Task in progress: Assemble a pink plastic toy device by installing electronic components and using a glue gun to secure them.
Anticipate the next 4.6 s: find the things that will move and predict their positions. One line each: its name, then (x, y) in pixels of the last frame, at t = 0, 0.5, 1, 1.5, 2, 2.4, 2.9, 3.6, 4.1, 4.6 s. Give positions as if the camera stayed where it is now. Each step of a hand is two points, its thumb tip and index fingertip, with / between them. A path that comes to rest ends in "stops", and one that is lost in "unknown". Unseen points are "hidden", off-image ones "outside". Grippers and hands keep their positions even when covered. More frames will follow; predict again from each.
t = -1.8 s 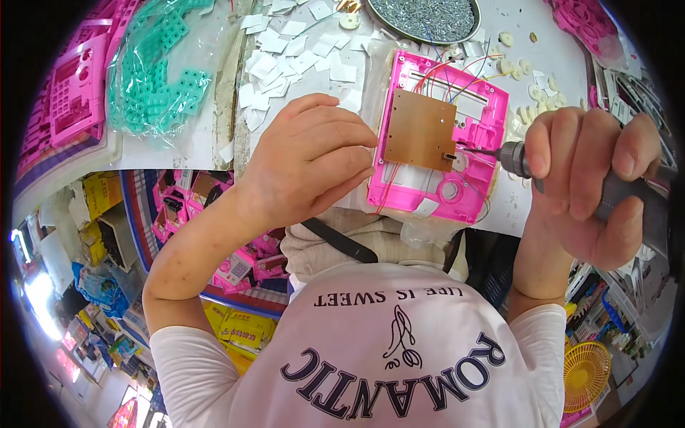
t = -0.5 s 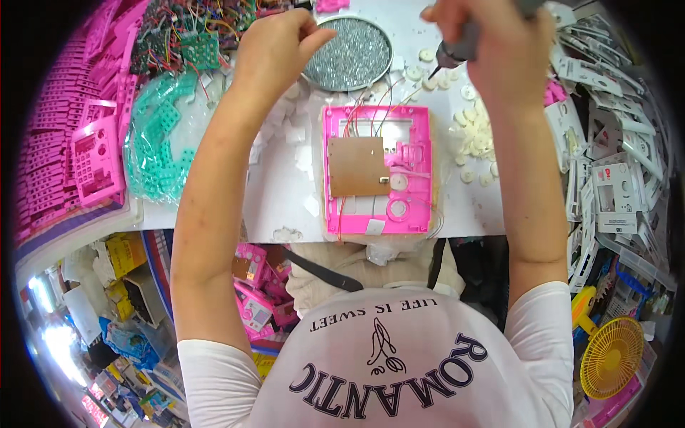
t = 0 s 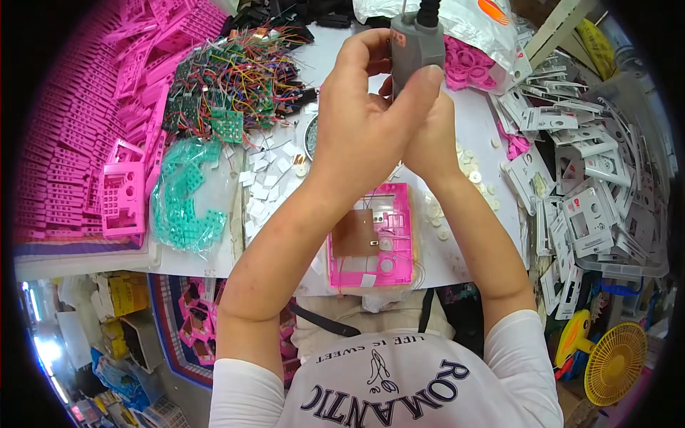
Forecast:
gray electric screwdriver: (417, 56) (477, 181) (440, 192) (428, 191) (438, 157) (431, 124) stops
brown circuit board with wires: (356, 232) (356, 232) (356, 232) (356, 232) (357, 216) (350, 212) (356, 229) (450, 299) (432, 303) (430, 304)
left hand: (450, 87)/(400, 41) (358, 266)/(350, 232) (360, 281)/(354, 252) (357, 279)/(354, 253) (343, 235)/(343, 216) (336, 229)/(339, 212) (345, 252)/(348, 240) (353, 299)/(364, 240) (355, 291)/(362, 227) (345, 290)/(357, 227)
right hand: (372, 100)/(379, 88) (390, 196)/(395, 178) (368, 209)/(376, 188) (358, 207)/(373, 197) (449, 111)/(415, 94) (448, 187)/(465, 144) (377, 205)/(365, 200) (459, 298)/(457, 256) (447, 302)/(441, 264) (445, 301)/(442, 265)

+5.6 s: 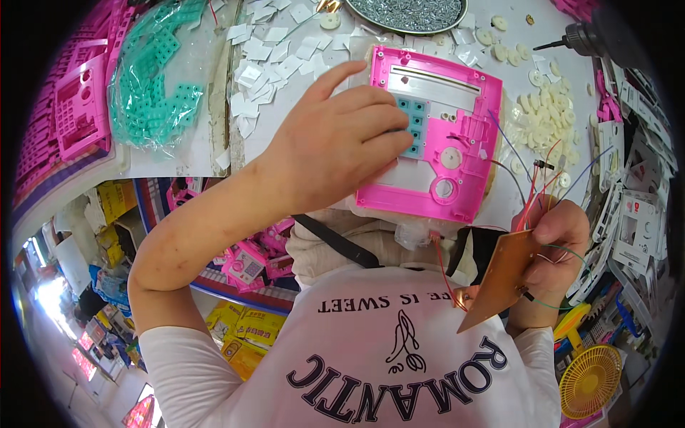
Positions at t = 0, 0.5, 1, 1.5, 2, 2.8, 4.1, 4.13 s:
brown circuit board with wires: (499, 279) (503, 297) (503, 294) (503, 297) (501, 288) (417, 134) (402, 112) (401, 111)
teal rubber keypad: (407, 126) (405, 112) (402, 121) (401, 128) (401, 128) (401, 128) hidden hidden
left hand: (376, 159)/(405, 142) (377, 124)/(388, 113) (368, 174)/(393, 140) (369, 225)/(420, 132) (383, 192)/(422, 103) (378, 250)/(392, 201) (381, 207)/(397, 141) (378, 206)/(396, 140)
right hand: (524, 289)/(533, 235) (528, 309)/(537, 252) (525, 307)/(537, 251) (524, 302)/(535, 250) (524, 283)/(535, 228) (457, 137)/(438, 68) (404, 201)/(422, 123) (406, 199)/(422, 123)

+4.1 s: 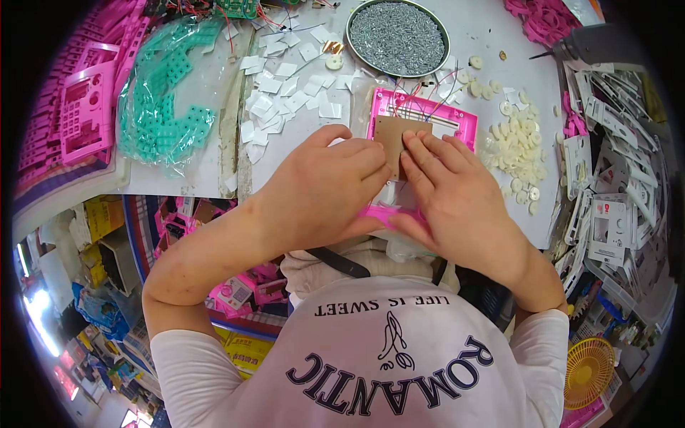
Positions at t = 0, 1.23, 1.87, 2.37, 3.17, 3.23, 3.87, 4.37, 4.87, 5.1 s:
gray electric screwdriver: (599, 45) (599, 45) (592, 177) (580, 236) (557, 45) (557, 45) (557, 45) (557, 45) (557, 45) hidden
left hand: (374, 226)/(389, 169) (379, 42)/(372, 33) (419, 153)/(425, 145) (422, 209)/(431, 200) (363, 183)/(382, 155) (363, 183)/(381, 154) (373, 214)/(371, 170) (374, 216)/(372, 166) (372, 214)/(374, 166) (361, 210)/(375, 176)
right hand: (398, 219)/(411, 155) (487, 189)/(494, 134) (616, 187)/(613, 109) (558, 304)/(601, 238) (461, 189)/(469, 134) (444, 192)/(425, 147) (428, 183)/(407, 157) (426, 189)/(403, 163) stops

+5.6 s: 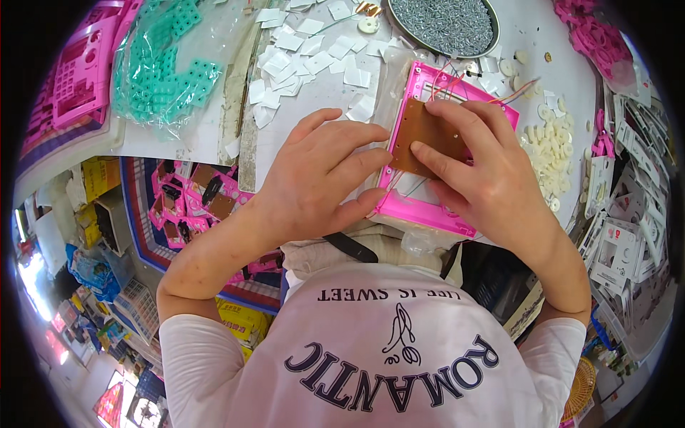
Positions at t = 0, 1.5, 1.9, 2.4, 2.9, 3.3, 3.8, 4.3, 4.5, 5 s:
gray electric screwdriver: hidden (634, 156) (620, 172) (614, 177) (604, 103) (611, 105) (606, 160) (601, 157) (605, 163) (619, 308)
left hand: (368, 188)/(387, 155) (437, 21)/(418, 18) (421, 179)/(414, 168) (415, 180)/(408, 172) (626, 205)/(635, 218) (634, 213)/(642, 219) (409, 182)/(403, 175) (408, 179)/(409, 170) (409, 179)/(411, 168) (435, 198)/(438, 192)
right hand: (450, 181)/(422, 146) (642, 150)/(606, 84) (565, 150)/(559, 121) (529, 146)/(526, 124) (496, 118)/(514, 89) (481, 112)/(503, 91) (511, 131)/(513, 112) (501, 128)/(512, 121) (510, 131)/(517, 124) (595, 392)/(602, 309)

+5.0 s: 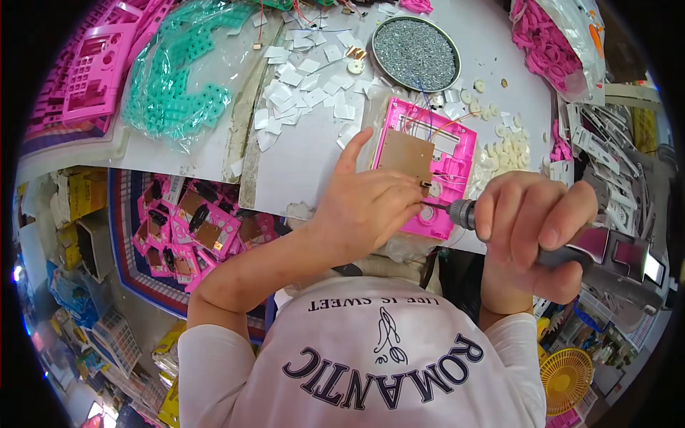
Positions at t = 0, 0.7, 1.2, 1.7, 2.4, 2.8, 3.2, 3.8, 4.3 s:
gray electric screwdriver: (578, 248) (552, 220) (529, 240) (575, 175) (575, 200) (565, 221) (555, 220) (533, 136) (547, 123)
left hand: (411, 206)/(414, 199) (376, 180)/(399, 161) (373, 183)/(383, 177) (395, 218)/(391, 214) (420, 180)/(415, 174) (399, 192)/(393, 193) (388, 195)/(389, 191) (387, 215)/(389, 186) (372, 231)/(374, 207)
right hand: (576, 297)/(553, 236) (518, 232)/(498, 183) (426, 242)/(440, 198) (541, 161)/(529, 136) (619, 238)/(599, 182) (605, 283)/(589, 212) (576, 277)/(543, 191) (457, 131)/(438, 115) (520, 119)/(505, 62)

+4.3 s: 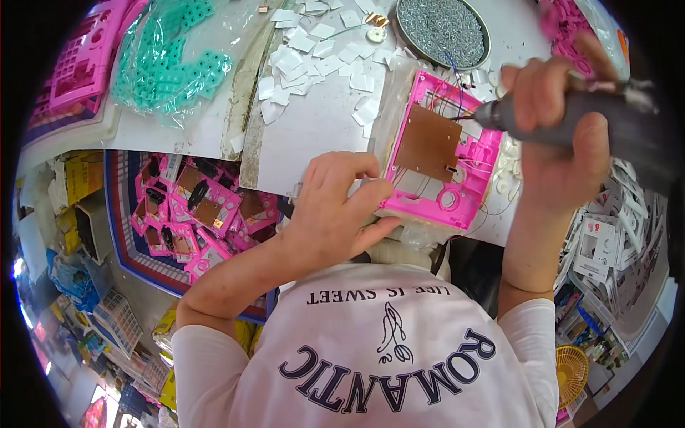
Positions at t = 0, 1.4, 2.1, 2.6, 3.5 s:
gray electric screwdriver: (583, 120) (620, 88) stops
left hand: (387, 217)/(392, 191) (395, 185)/(403, 175) (403, 187)/(407, 174) (408, 191)/(412, 179) (403, 181)/(406, 174)
right hand: (579, 118)/(561, 50) (423, 185)/(414, 185) (424, 178)/(431, 186) (424, 183)/(431, 188) (428, 174)/(436, 173)

